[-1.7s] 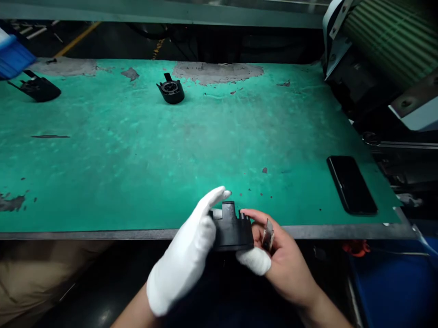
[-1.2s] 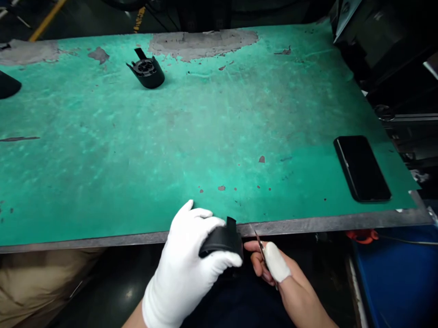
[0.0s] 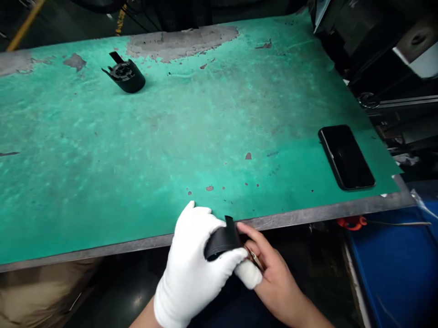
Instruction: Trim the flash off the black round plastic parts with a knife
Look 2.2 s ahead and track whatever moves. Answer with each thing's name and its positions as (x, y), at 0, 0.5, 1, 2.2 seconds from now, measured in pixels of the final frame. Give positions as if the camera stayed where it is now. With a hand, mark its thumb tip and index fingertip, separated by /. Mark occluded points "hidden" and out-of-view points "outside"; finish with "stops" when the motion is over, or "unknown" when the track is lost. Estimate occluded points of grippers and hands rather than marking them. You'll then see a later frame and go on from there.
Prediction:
black round plastic part: (223, 241) (213, 243) (204, 246) (198, 246)
small metal trimming knife: (253, 257) (237, 250) (222, 243) (221, 238)
right hand: (239, 263)/(237, 232) (221, 264)/(205, 255) (228, 249)/(213, 257) (226, 242)/(225, 261)

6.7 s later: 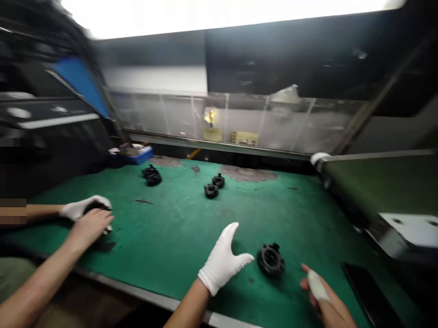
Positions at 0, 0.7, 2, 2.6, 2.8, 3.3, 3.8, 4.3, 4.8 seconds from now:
black round plastic part: (271, 261) (271, 272) (258, 259) (250, 266) (251, 267) (248, 271) stops
small metal trimming knife: hidden (290, 293) (292, 243) (274, 268) (265, 265) (279, 253) (264, 286) stops
left hand: (245, 253)/(234, 223) (278, 283)/(265, 248) (265, 278)/(256, 242) (261, 283)/(244, 239) (262, 282)/(246, 244) (249, 285)/(249, 248) (263, 292)/(248, 255) (262, 290)/(248, 255) (261, 288)/(253, 259)
right hand: (311, 283)/(300, 268) (309, 313)/(291, 291) (308, 260)/(296, 249) (289, 278)/(276, 271) (280, 268)/(270, 263) (293, 266)/(279, 254) (286, 304)/(267, 286) (283, 303)/(266, 286) (284, 307)/(268, 286)

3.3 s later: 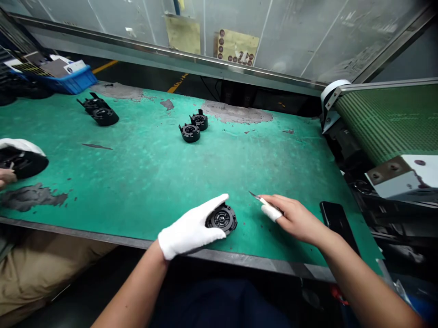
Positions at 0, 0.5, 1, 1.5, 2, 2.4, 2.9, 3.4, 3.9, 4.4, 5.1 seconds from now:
small metal trimming knife: (259, 198) (239, 228) (238, 228) (237, 228) (238, 226) (241, 226) (232, 225) (234, 225) (236, 226) (235, 231) (237, 226)
left hand: (223, 231)/(226, 196) (238, 235)/(224, 203) (237, 234)/(224, 204) (236, 232)/(229, 207) (238, 234)/(225, 206) (236, 241)/(230, 205) (238, 237)/(223, 198) (239, 235)/(223, 200) (239, 238)/(222, 201) (240, 236)/(223, 200) (238, 241)/(224, 202)
right hand: (272, 209)/(259, 199) (260, 242)/(243, 228) (257, 240)/(242, 227) (257, 243)/(243, 227) (255, 249)/(243, 227) (256, 242)/(244, 230) (244, 230)/(236, 228) (246, 230)/(239, 227) (251, 238)/(244, 239) (247, 245)/(239, 245) (260, 237)/(252, 242)

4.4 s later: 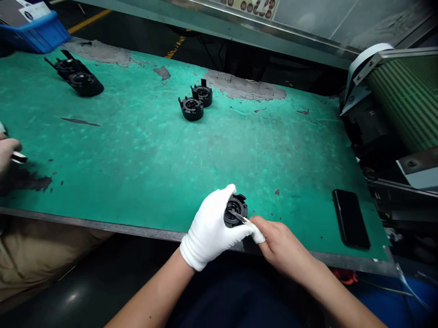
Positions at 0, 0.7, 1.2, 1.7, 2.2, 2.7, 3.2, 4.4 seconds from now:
small metal trimming knife: (244, 220) (247, 215) (249, 207) (246, 201) (249, 205) (251, 213) (249, 223) (256, 212)
right hand: (258, 234)/(249, 234) (274, 228)/(264, 232) (268, 210)/(258, 210) (269, 204)/(258, 204) (267, 210)/(257, 209) (268, 219)/(262, 223) (272, 238)/(260, 238) (274, 221)/(260, 214)

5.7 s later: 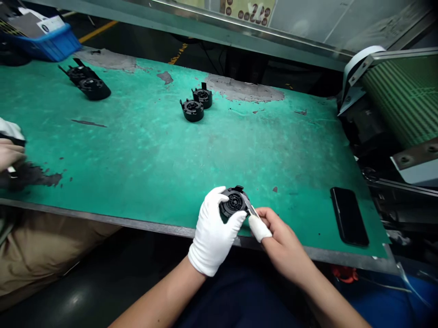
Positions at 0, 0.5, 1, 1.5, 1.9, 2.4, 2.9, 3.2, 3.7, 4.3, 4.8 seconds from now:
black round plastic part: (234, 203) (244, 205) (244, 204) (245, 204) stops
small metal trimming knife: (252, 210) (262, 201) (260, 202) (260, 202) (263, 208) (257, 220) (258, 211) (261, 207) (257, 208) (256, 205) (264, 205)
left hand: (240, 213)/(228, 200) (247, 230)/(230, 198) (258, 221)/(242, 190) (259, 221)/(245, 191) (260, 221)/(246, 193) (266, 223)/(252, 201) (264, 217)/(255, 204) (260, 223)/(254, 200) (259, 221)/(244, 186) (263, 214)/(255, 201) (265, 216)/(250, 193)
right hand: (254, 222)/(248, 219) (278, 212)/(262, 205) (273, 209)/(263, 207) (275, 208)/(263, 206) (276, 220)/(263, 217) (273, 231)/(260, 228) (276, 219)/(263, 210) (276, 215)/(265, 208) (271, 215)/(261, 210) (273, 215)/(263, 205) (277, 217)/(266, 208)

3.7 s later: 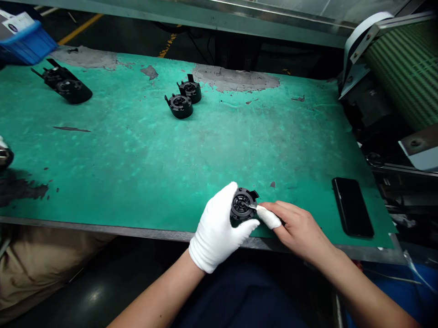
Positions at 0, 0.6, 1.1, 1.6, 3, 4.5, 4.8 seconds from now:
small metal trimming knife: (254, 208) (253, 204) (261, 204) (259, 210) (254, 210) (254, 222) (251, 225)
left hand: (255, 223)/(237, 186) (259, 215)/(250, 202) (261, 217)/(244, 193) (265, 215)/(245, 196) (246, 225)/(249, 190) (258, 230)/(240, 196) (260, 231)/(240, 194)
right hand: (269, 215)/(258, 209) (270, 214)/(261, 204) (275, 217)/(264, 207) (279, 222)/(267, 212) (278, 208)/(260, 205) (274, 236)/(256, 225) (274, 239)/(252, 229)

